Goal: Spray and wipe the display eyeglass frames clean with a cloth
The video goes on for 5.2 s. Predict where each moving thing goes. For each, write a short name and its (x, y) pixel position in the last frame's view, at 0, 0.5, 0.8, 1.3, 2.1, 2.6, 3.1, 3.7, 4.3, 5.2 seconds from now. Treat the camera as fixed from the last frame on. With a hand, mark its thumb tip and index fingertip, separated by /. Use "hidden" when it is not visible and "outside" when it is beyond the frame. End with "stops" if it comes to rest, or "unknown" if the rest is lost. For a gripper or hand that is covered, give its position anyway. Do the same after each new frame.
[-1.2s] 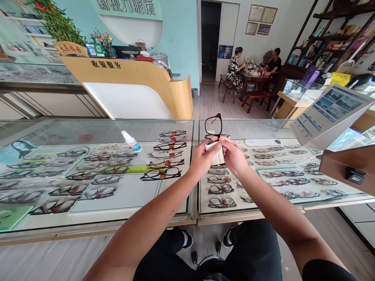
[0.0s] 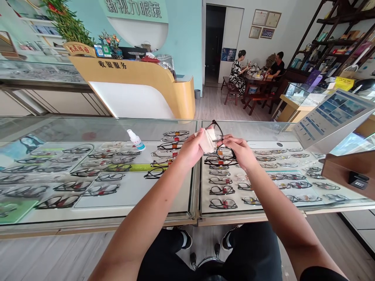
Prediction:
left hand: (205, 126)/(211, 129) (207, 128)/(209, 130) (210, 130)/(213, 133) (215, 135)/(213, 138) (220, 141)/(212, 138) (217, 141)/(212, 136) (211, 133)/(212, 134) (207, 128)/(211, 134) (218, 141)/(211, 134) (210, 131)/(213, 136)
right hand: (222, 141)/(220, 147) (215, 147)/(215, 152) (215, 146)/(215, 152) (213, 147)/(212, 153) (215, 144)/(214, 151) (219, 142)/(218, 149) (218, 142)/(216, 149) (213, 147)/(210, 154) stops

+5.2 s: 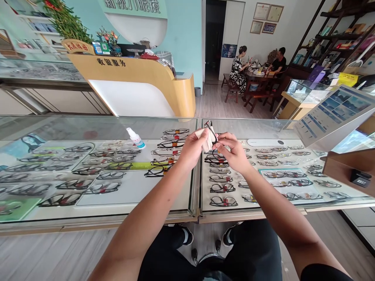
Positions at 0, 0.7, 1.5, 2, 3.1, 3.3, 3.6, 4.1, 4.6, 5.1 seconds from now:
black-framed eyeglasses: (214, 139) (215, 139) (225, 131) (224, 139) (217, 122) (216, 85) (214, 58) (213, 65) (219, 67) (219, 69)
cream cleaning cloth: (207, 138) (208, 138) (202, 136) (203, 137) (190, 129) (177, 104) (159, 83) (163, 85) (175, 91) (177, 93)
left hand: (210, 129)/(213, 134) (218, 135)/(213, 134) (203, 124)/(203, 126) (219, 143)/(207, 120) (210, 128)/(190, 108) (210, 104)/(172, 65) (203, 84)/(150, 18) (203, 86)/(158, 28) (206, 90)/(169, 38) (201, 89)/(170, 41)
right hand: (214, 143)/(211, 152) (215, 142)/(213, 151) (230, 131)/(226, 141) (228, 136)/(225, 145) (288, 55)/(270, 67) (267, 90)/(276, 49) (239, 103)/(279, 23) (236, 95)/(264, 38) (238, 90)/(259, 45) (234, 93)/(258, 46)

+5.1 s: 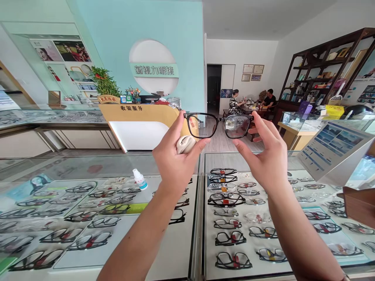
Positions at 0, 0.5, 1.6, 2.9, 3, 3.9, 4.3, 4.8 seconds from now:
left hand: (206, 139)/(183, 111) (206, 139)/(186, 113) (209, 140)/(189, 115) (211, 141)/(186, 115) (211, 141)/(186, 115) (211, 141)/(186, 115) (211, 141)/(188, 115) (212, 142)/(190, 116)

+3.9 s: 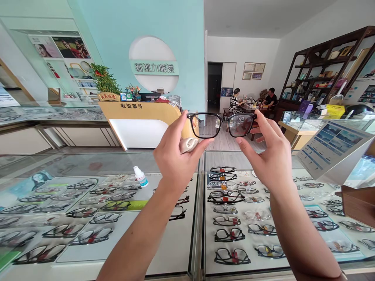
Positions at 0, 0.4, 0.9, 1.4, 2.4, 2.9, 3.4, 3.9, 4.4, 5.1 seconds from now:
right hand: (238, 138)/(250, 107) (238, 139)/(249, 108) (237, 140)/(247, 111) (236, 140)/(248, 111) (237, 140)/(251, 105) (238, 142)/(251, 103) (238, 142)/(250, 104) (242, 136)/(250, 111) (247, 133)/(249, 114) (245, 132)/(249, 115)

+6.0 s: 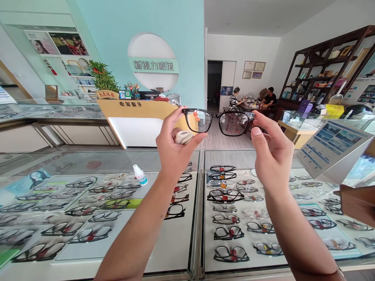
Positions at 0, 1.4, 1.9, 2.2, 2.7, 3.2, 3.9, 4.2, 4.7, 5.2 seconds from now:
black-framed eyeglasses: (217, 122) (223, 128) (220, 131) (224, 142) (228, 146) (228, 144) (225, 142) (223, 132) (222, 140) (234, 185)
cream cleaning cloth: (183, 137) (194, 144) (196, 142) (202, 147) (203, 149) (203, 146) (202, 145) (206, 148) (203, 146) (216, 181)
left hand: (209, 135)/(183, 108) (211, 140)/(191, 113) (210, 139)/(194, 119) (215, 147)/(209, 123) (221, 153)/(213, 125) (225, 154)/(206, 120) (222, 143)/(211, 124) (221, 141)/(218, 144) (224, 141)/(217, 141) (228, 187)/(226, 185)
right hand: (254, 131)/(250, 113) (260, 122)/(250, 123) (248, 124)/(243, 126) (234, 141)/(232, 140) (231, 147)/(230, 148) (230, 145)/(228, 148) (226, 142)/(226, 146) (226, 137)/(222, 139) (224, 152)/(217, 151) (251, 153)/(264, 164)

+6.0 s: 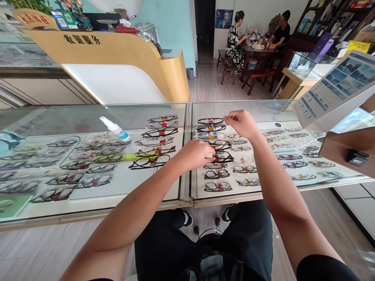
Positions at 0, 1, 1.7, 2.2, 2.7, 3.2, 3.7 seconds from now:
cream cleaning cloth: (209, 155) (193, 132) (187, 145) (185, 135) (186, 133) (187, 127) (187, 127)
dark brown eyeglasses with red tag: (218, 145) (210, 144) (201, 125) (202, 123) (203, 123) (205, 122) (206, 121)
left hand: (211, 157)/(210, 161) (199, 131)/(198, 135) (206, 128)/(203, 132) (203, 125)/(198, 128) (204, 126)/(202, 125) stops
right hand: (224, 118)/(229, 127) (214, 145)/(213, 147) (207, 126)/(205, 124) (207, 118)/(213, 120) (208, 122)/(210, 126) (210, 121)/(212, 125) (211, 120)/(212, 125)

